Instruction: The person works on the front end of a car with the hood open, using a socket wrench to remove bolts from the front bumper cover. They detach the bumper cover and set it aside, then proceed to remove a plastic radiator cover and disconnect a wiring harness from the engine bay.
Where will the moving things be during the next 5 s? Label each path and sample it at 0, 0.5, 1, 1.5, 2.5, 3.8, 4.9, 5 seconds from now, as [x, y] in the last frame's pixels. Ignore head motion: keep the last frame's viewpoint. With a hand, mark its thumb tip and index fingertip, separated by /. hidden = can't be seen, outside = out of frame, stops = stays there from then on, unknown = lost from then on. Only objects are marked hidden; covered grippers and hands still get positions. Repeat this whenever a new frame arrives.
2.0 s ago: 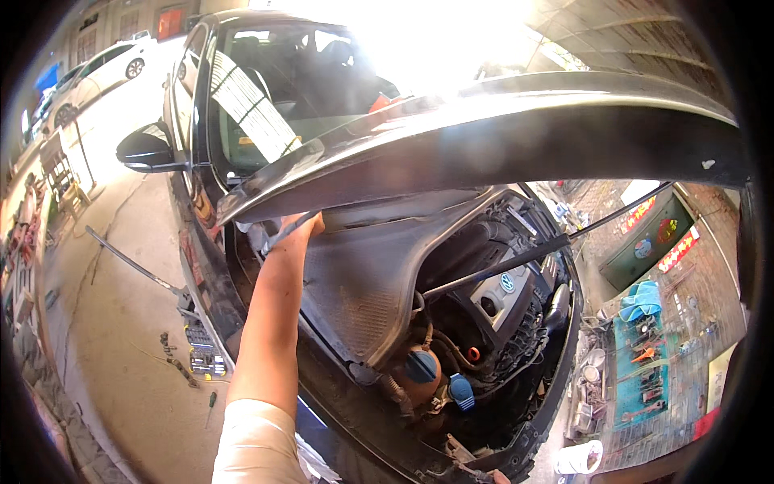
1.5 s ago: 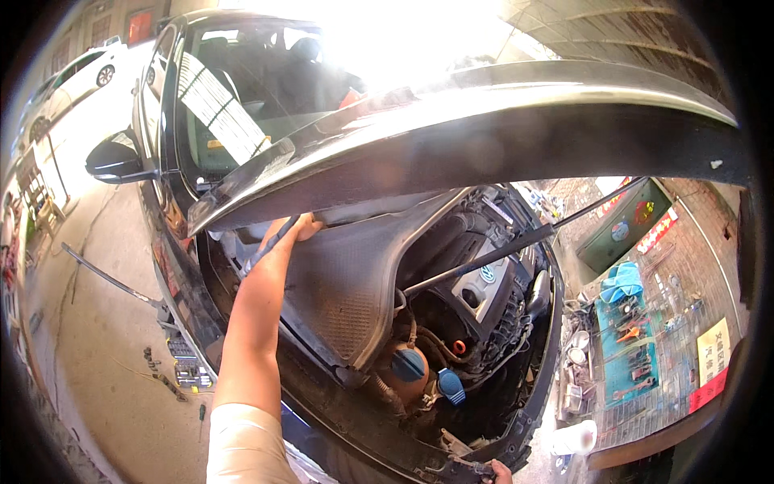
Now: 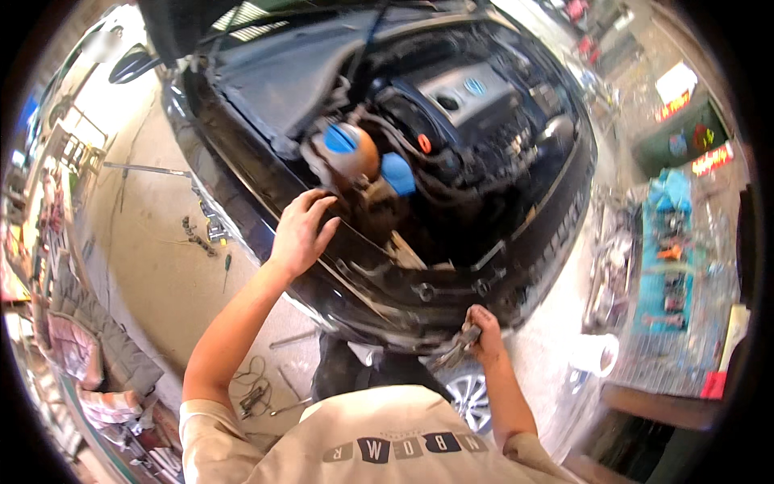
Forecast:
socket wrench: [460, 345] [491, 397] [463, 423] [465, 419] [495, 382] [349, 387] [300, 384] [300, 384]
black angled cover panel: [426, 288] [426, 288] [498, 284] [530, 258] [313, 431] [349, 474] hidden hidden
left hand: [335, 222]/[332, 199] [372, 301]/[371, 269] [456, 291]/[436, 267] [460, 256]/[443, 260] [318, 423]/[317, 430] [348, 456]/[350, 457] [330, 446]/[332, 445] [319, 435]/[320, 434]
right hand: [473, 308]/[470, 318] [502, 377]/[496, 386] [474, 399]/[467, 406] [473, 399]/[468, 402] [498, 372]/[503, 378] [350, 396]/[344, 389] [363, 400]/[359, 382] [379, 392]/[375, 374]

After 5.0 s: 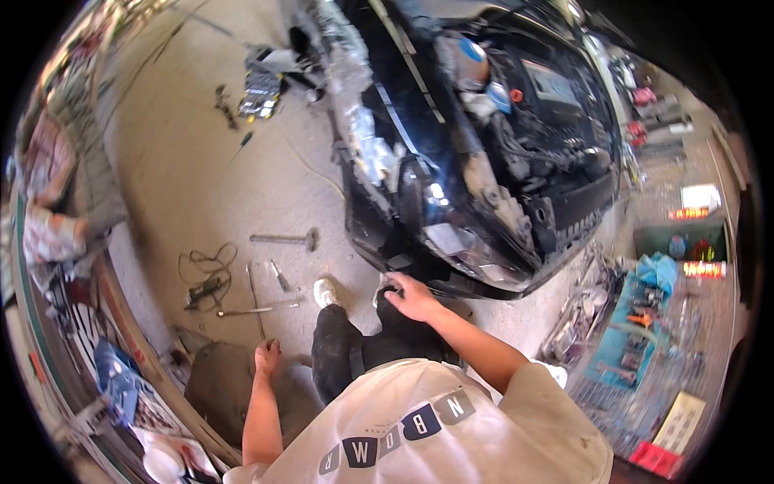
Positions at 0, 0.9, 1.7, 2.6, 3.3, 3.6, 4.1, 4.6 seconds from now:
headlight assembly: [476, 230] [469, 209] [478, 215] [460, 257] [454, 286] [451, 285] [457, 278] [462, 277]
left hand: [276, 342]/[276, 342] [363, 221]/[382, 221] [364, 237]/[382, 234] [381, 288]/[394, 283] [381, 310]/[395, 305] [379, 311]/[393, 306] [353, 290]/[365, 291] [372, 268]/[367, 271]
right hand: [387, 295]/[388, 275] [491, 209]/[495, 191] [499, 218]/[492, 205] [506, 246]/[498, 228] [509, 260]/[497, 239] stops

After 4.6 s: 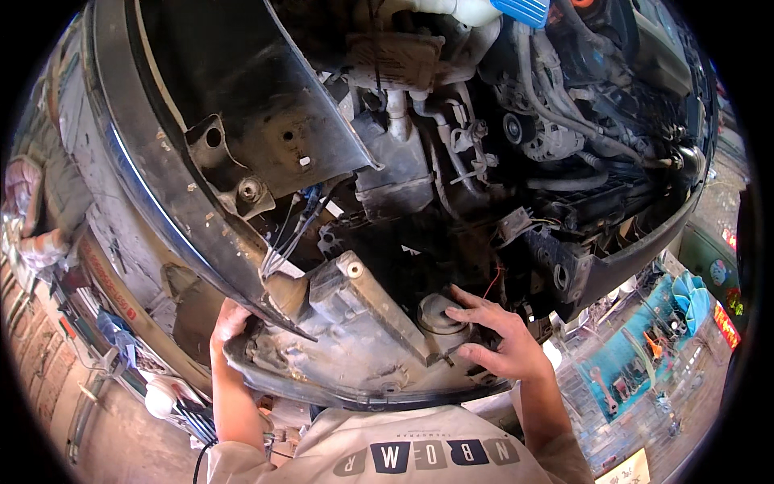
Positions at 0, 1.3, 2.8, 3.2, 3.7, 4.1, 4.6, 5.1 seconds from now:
headlight assembly: [369, 347] [373, 352] [383, 337] stops
blue wire connector: [311, 195] hidden [319, 210] [317, 207] [311, 221] [327, 202] [318, 210] [326, 214]
left hand: [257, 298]/[264, 289] [261, 314]/[259, 281] [314, 226]/[311, 231] [315, 236]/[306, 224] [323, 241]/[313, 226] [288, 260]/[287, 242] [302, 235]/[299, 223] [300, 254]/[301, 230]
right hand: [461, 352]/[453, 311] [308, 198]/[316, 181] [314, 207]/[303, 206] [313, 211]/[310, 211] [319, 212]/[316, 208] [338, 176]/[330, 183] [335, 190]/[331, 189] [308, 230]/[313, 209]

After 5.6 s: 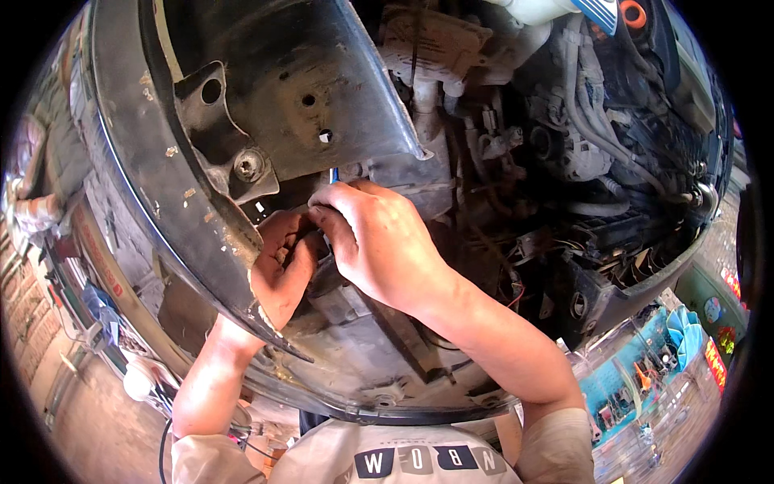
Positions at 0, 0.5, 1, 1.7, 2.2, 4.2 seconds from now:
blue wire connector: [387, 186] [444, 163] [501, 142] hidden hidden [449, 177]
gray wiring plug: hidden hidden hidden hidden [403, 179] [464, 178]
black sleeved cable with socket: hidden hidden [345, 191] [394, 211] [418, 246] [421, 209]
left hand: [307, 236]/[312, 231] [288, 248]/[285, 239] [334, 212]/[330, 190] [344, 235]/[365, 212] [337, 273]/[357, 265] [430, 233]/[418, 199]
right hand: [323, 217]/[326, 209] [357, 175]/[359, 184] [466, 113]/[459, 125] [414, 146]/[435, 166] [407, 163]/[395, 167] [497, 155]/[475, 146]

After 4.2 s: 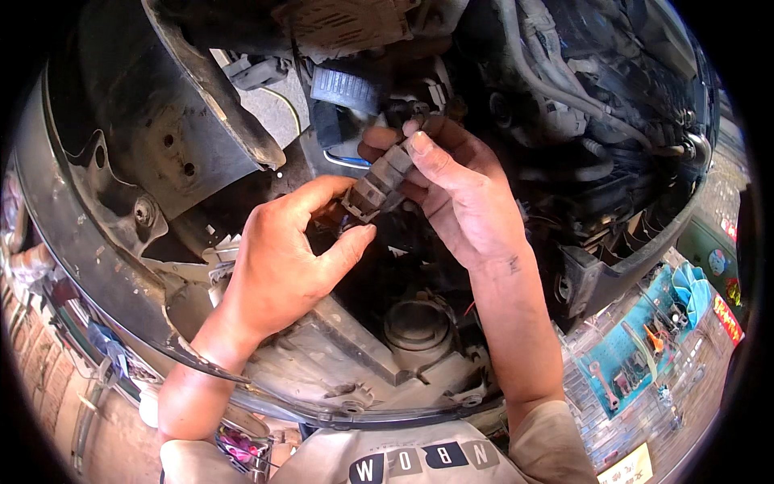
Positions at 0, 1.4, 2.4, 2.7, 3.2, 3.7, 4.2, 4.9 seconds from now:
headlight assembly: [360, 359] [360, 359] [360, 359] [360, 359] [360, 359] [360, 358] [374, 374] [372, 361]
gray wiring plug: [392, 166] [394, 171] [425, 123] [432, 131] hidden hidden hidden hidden
black sleeved cable with socket: [354, 208] [356, 184] [325, 215] [291, 176] hidden hidden hidden hidden
left hand: [367, 232]/[352, 197] [365, 193]/[355, 186] [317, 198]/[335, 192] [279, 169]/[290, 154] [265, 292]/[261, 262] [295, 290]/[292, 253] [296, 314]/[280, 275] [317, 298]/[265, 221]
right hand: [423, 133]/[402, 127] [367, 152]/[376, 158] [427, 98]/[430, 100] [419, 121]/[430, 139] [492, 320]/[499, 298] [541, 370]/[543, 354] [539, 355]/[532, 343] [530, 340]/[529, 333]

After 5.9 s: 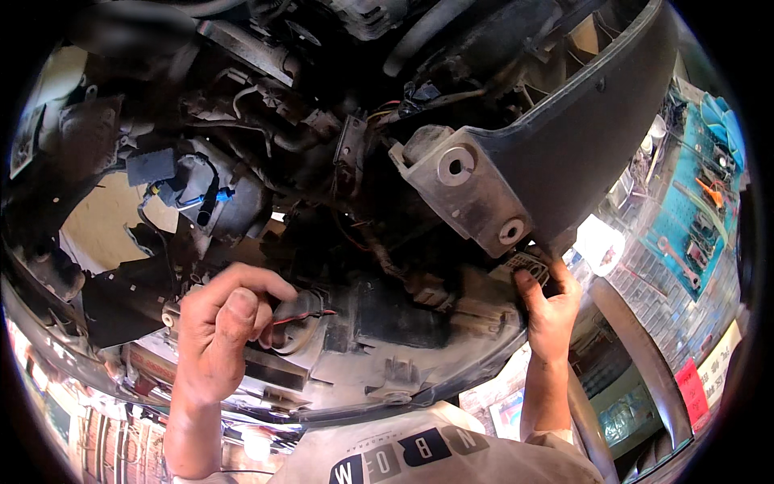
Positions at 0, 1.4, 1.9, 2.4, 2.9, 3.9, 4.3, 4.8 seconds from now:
headlight assembly: [351, 351] [392, 347] [394, 346] [393, 344] [404, 347] [405, 347] [407, 353] [409, 353]
left hand: [257, 289]/[278, 294] [379, 308]/[423, 262] [384, 303]/[405, 258] [366, 204]/[396, 230] [314, 281]/[361, 257] [321, 323]/[351, 280] [394, 337]/[355, 282] [398, 332]/[355, 287]
right hand: [519, 272]/[525, 264] [510, 281]/[519, 256] [507, 282]/[518, 256] [503, 286]/[515, 259] [498, 289]/[511, 262] [496, 297]/[512, 272] [500, 296]/[515, 269] [507, 295]/[522, 269]

